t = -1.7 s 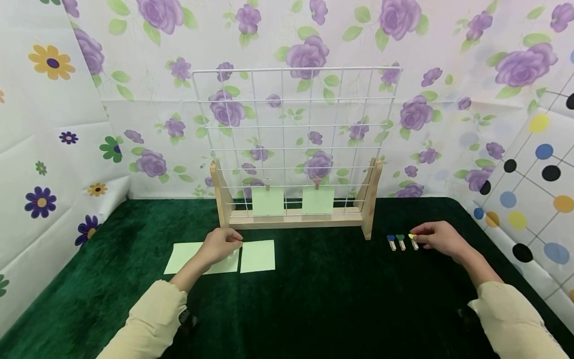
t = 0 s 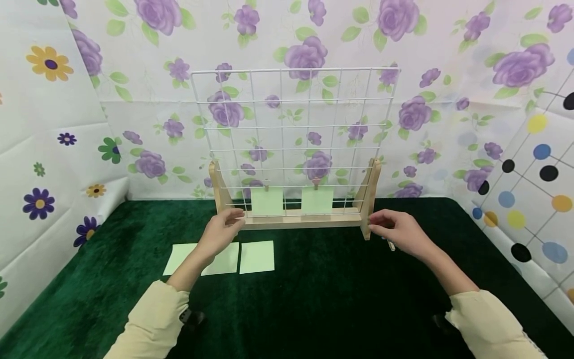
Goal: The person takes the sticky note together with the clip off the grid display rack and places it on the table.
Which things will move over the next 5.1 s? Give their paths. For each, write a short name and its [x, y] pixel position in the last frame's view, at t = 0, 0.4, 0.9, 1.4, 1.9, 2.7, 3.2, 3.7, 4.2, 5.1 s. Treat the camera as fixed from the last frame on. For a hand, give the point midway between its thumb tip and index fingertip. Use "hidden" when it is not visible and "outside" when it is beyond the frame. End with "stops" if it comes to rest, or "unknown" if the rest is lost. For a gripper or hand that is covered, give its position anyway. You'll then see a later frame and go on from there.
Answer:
left hand: [240, 213] [242, 202] [253, 196] [251, 196] [252, 195] [250, 194] [250, 193] [251, 190] [253, 193] [252, 199]
right hand: [363, 221] [339, 210] [304, 196] [275, 185] [268, 180] [260, 181] stops

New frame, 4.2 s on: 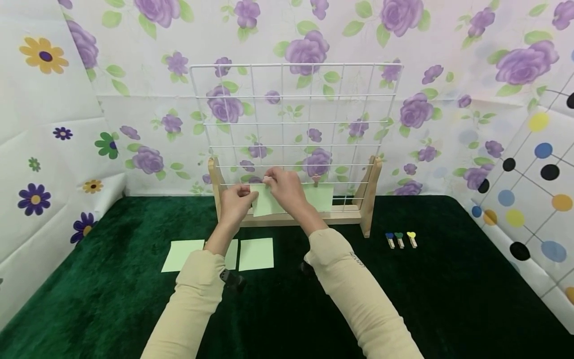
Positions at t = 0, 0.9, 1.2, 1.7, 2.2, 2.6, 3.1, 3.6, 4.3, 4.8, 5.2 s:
light green sticky note: [267, 200] [265, 205] [264, 207] [265, 211] [273, 223] [277, 229] [282, 239] [285, 246] [289, 251] stops
white heart wooden clip: [266, 182] [265, 182] [267, 184] [270, 183] [279, 202] [297, 210] [323, 219] [347, 226] [393, 226] [415, 226] [423, 232]
left hand: [253, 190] [251, 196] [250, 197] [250, 198] [258, 208] [261, 214] [266, 222] [268, 228] [271, 234] stops
right hand: [262, 178] [261, 180] [262, 180] [266, 178] [275, 200] [291, 207] [316, 215] [340, 221] [383, 219] [406, 219] [413, 225]

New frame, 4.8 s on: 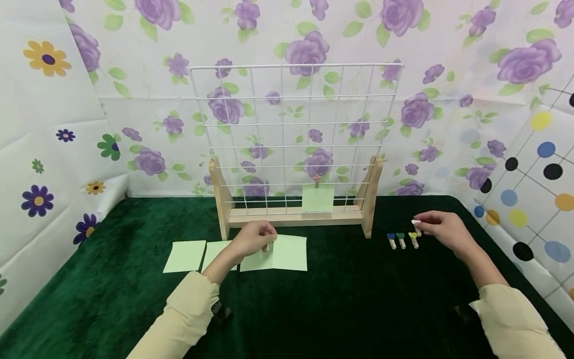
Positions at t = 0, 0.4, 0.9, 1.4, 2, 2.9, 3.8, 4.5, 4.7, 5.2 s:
white heart wooden clip: [417, 226] [425, 233] [424, 236] stops
left hand: [274, 235] [275, 235] [279, 237] [279, 239] [278, 240] [275, 226] [286, 211] [298, 195] stops
right hand: [407, 219] [414, 225] [415, 229] [413, 232] [412, 232] [418, 220] [371, 212] [329, 187] [323, 183] [316, 178]

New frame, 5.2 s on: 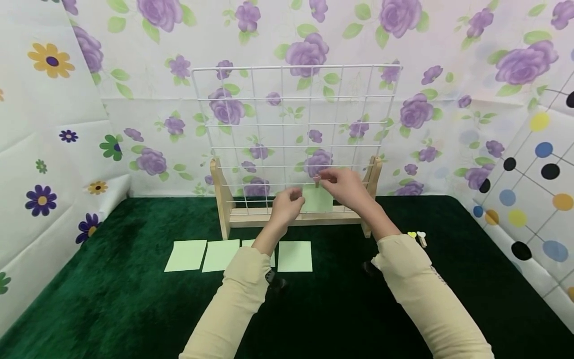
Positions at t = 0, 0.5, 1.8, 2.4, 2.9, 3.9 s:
light green sticky note: [317, 198] [318, 201] [319, 201] [319, 203] [323, 210] [316, 224]
pinkish wooden clip: [317, 181] [316, 180] [316, 181] [316, 182] [313, 179] [335, 194]
left hand: [300, 193] [301, 191] [303, 189] [303, 192] [305, 198] [297, 210]
right hand: [316, 178] [310, 176] [310, 182] [311, 181] [308, 179] [329, 192]

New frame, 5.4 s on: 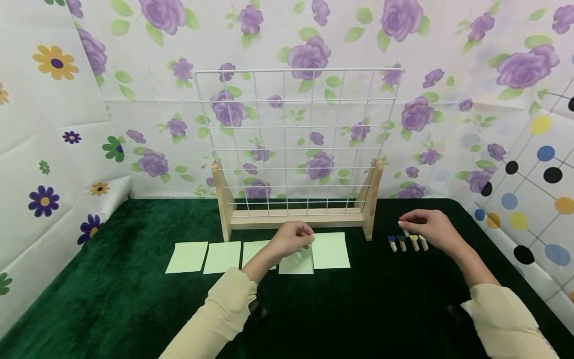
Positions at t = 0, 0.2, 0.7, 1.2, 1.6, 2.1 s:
pinkish wooden clip: [404, 227] [413, 228] [432, 235] [433, 241] stops
right hand: [393, 220] [402, 221] [419, 227] [421, 233] stops

